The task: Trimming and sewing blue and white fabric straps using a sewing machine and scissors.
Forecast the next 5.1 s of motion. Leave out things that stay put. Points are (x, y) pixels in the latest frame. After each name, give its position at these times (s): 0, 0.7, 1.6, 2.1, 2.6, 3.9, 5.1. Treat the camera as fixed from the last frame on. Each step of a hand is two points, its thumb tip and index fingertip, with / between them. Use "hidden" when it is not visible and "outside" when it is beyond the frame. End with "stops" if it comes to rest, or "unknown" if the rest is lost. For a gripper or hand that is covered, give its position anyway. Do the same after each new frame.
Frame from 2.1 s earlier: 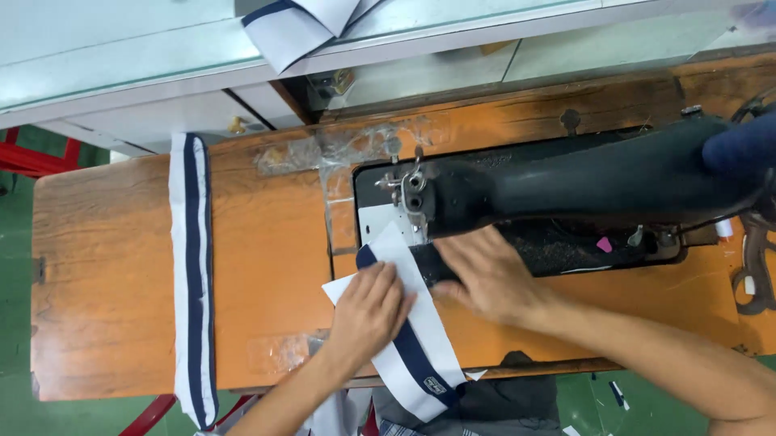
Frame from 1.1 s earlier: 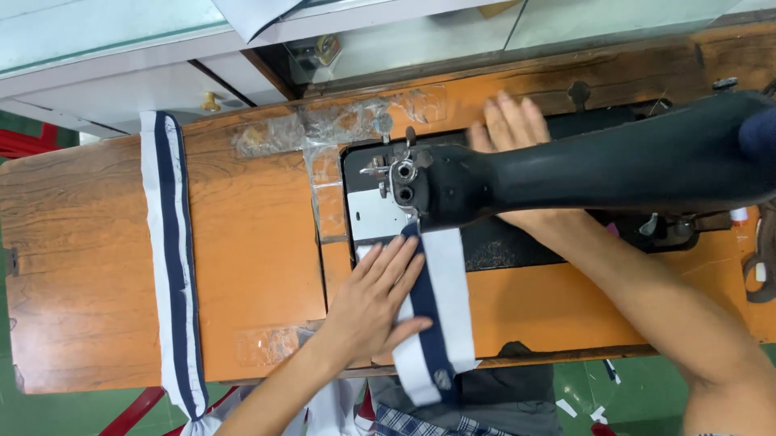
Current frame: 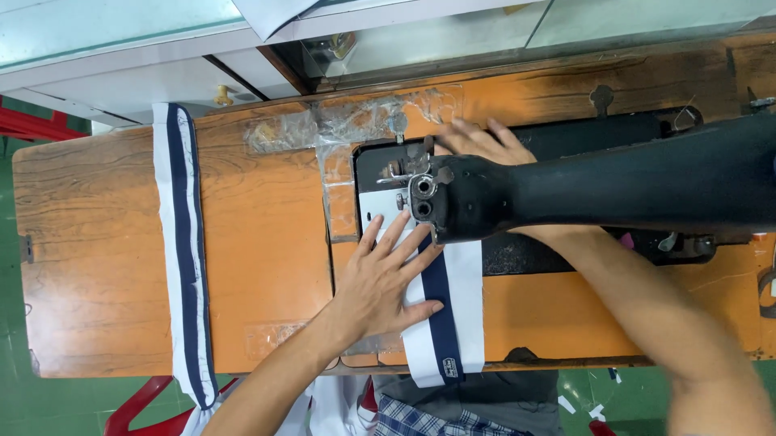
right hand: (448, 199)/(431, 156) (447, 189)/(429, 146) (444, 195)/(426, 150) (470, 166)/(469, 163) (679, 243)/(653, 262) (660, 308)/(672, 301) (445, 291)/(461, 256)

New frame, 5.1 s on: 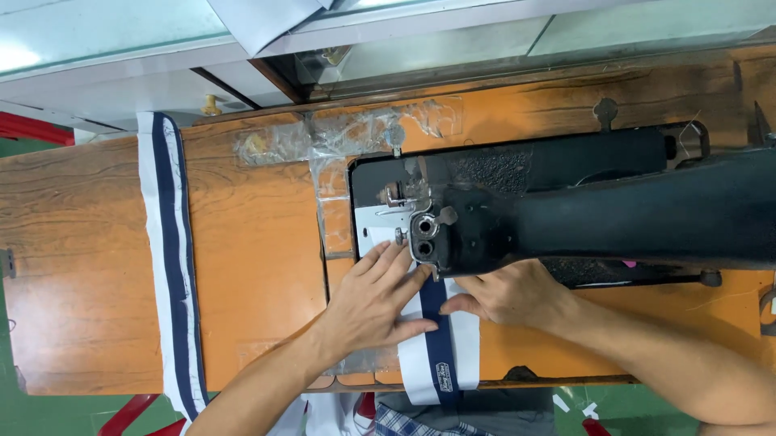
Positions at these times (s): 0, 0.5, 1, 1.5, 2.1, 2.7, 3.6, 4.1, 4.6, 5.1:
white fabric strap with navy stripe and logo label: (440, 357) (443, 347) (442, 344) (444, 352) (441, 348) (441, 350) (437, 328) (431, 302) (427, 276) (427, 272)
left hand: (438, 325)/(427, 266) (443, 312)/(427, 252) (439, 305)/(431, 242) (437, 359)/(422, 282) (441, 404)/(430, 310) (442, 395)/(434, 313) (439, 363)/(431, 288) (433, 329)/(424, 262) (426, 303)/(420, 243) (428, 295)/(419, 242)
right hand: (444, 313)/(461, 276) (436, 289)/(457, 264) (439, 277)/(462, 258) (463, 367)/(452, 328) (470, 347)/(444, 318) (447, 364)/(439, 322) (463, 167)/(430, 98) (395, 165)/(434, 93) (387, 127)/(442, 76) (390, 125)/(440, 57)

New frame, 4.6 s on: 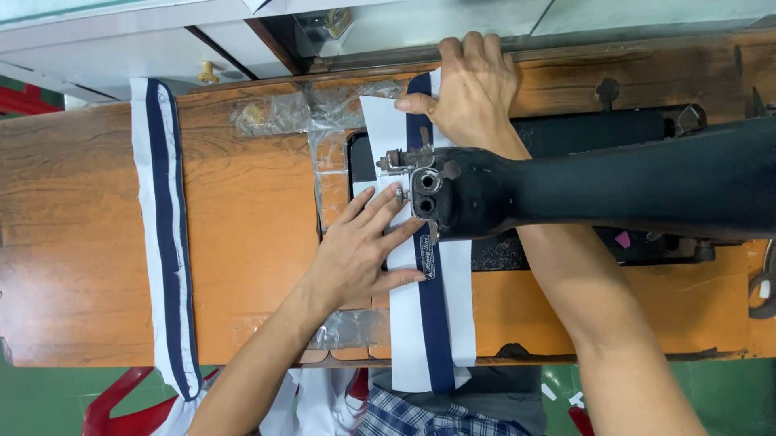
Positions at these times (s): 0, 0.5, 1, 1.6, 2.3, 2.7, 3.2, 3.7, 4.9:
white fabric strap with navy stripe and logo label: (428, 254) (428, 250) (429, 250) (429, 250) (428, 241) (428, 237) (426, 232) (420, 145) (428, 221)
left hand: (426, 279)/(422, 220) (430, 272)/(422, 219) (442, 356)/(427, 270) (437, 362)/(440, 292) (441, 338)/(439, 287) (439, 324)/(437, 272) (432, 292)/(431, 244) (428, 267)/(425, 224) (435, 394)/(443, 306)
right hand: (391, 102)/(449, 51) (395, 99)/(448, 30) (456, 323)/(439, 292) (466, 339)/(448, 311) (424, 161)/(434, 84) (432, 133)/(445, 68) (397, 120)/(442, 53) (390, 93)/(448, 47) (469, 353)/(441, 302)

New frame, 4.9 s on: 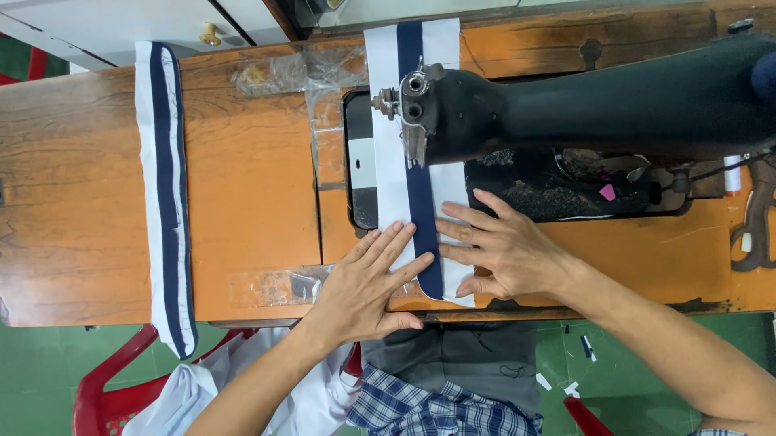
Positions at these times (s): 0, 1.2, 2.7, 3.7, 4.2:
white fabric strap with navy stripe and logo label: (417, 170) (409, 70) (409, 36) stops
left hand: (424, 334)/(432, 252) (426, 266)/(428, 220) (412, 208)/(409, 171) (427, 241)/(431, 197) (424, 241)/(431, 199)
right hand: (456, 295)/(430, 248) (437, 103)/(435, 35) (392, 39)/(437, 11) (472, 186)/(480, 204) (439, 222)/(436, 193)

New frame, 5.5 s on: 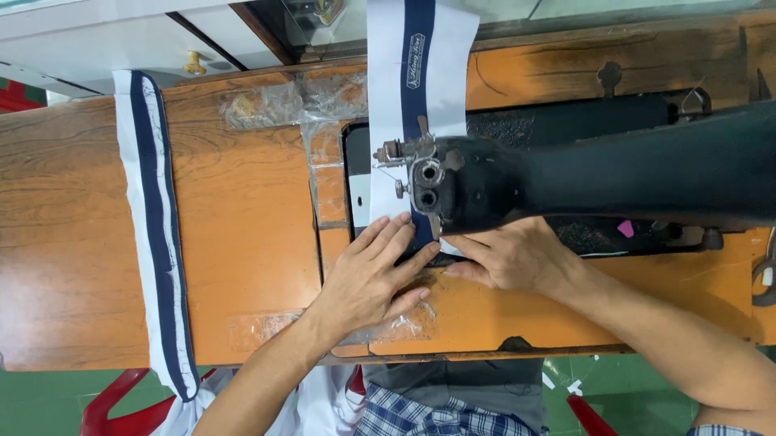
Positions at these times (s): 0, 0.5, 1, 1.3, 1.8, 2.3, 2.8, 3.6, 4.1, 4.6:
white fabric strap with navy stripe and logo label: (416, 65) (416, 57) (421, 40) (421, 28) (412, 21) (402, 22) (409, 47) (252, 341) (262, 360) (258, 354)
large dark metal scissors: (769, 266) (769, 266) (769, 266) (769, 266) (769, 266) (769, 266) (769, 266) (759, 250) (772, 279) outside
left hand: (432, 291)/(437, 248) (433, 289)/(436, 240) (431, 268)/(428, 228) (422, 255)/(412, 225) (427, 258)/(426, 217) (394, 214)/(394, 205) (389, 86)/(331, 47) (273, 365)/(299, 365) (397, 283)/(348, 236) (382, 261)/(352, 264)
right hand: (447, 273)/(453, 240) (442, 269)/(465, 242) (422, 236)/(439, 212) (430, 211)/(439, 187) (447, 186)/(444, 156) (461, 150)/(448, 111) (478, 223)/(474, 221) outside/(775, 188) unknown

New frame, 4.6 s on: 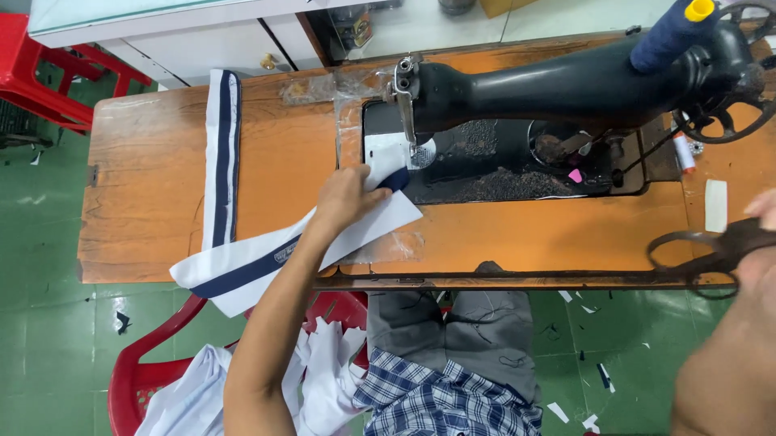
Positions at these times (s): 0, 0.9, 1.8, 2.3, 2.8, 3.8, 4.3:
white fabric strap with navy stripe and logo label: (286, 253) (355, 299) (376, 302) (374, 303) (378, 292) (381, 278) (380, 276)
large dark metal scissors: (727, 249) (437, 291) (490, 297) (477, 286) (476, 279) (473, 285) (470, 284)
left hand: (387, 193)/(364, 193) (348, 298)/(349, 302) (381, 287)/(379, 282) (381, 287)/(378, 287) (365, 277)/(366, 265) (376, 279)/(380, 279) (372, 277)/(376, 276)
right hand: outside/(755, 213) (407, 306)/(413, 275) (438, 290)/(441, 290) (424, 278)/(445, 292) (428, 272)/(445, 282) (418, 280)/(438, 286) (417, 277)/(440, 288)

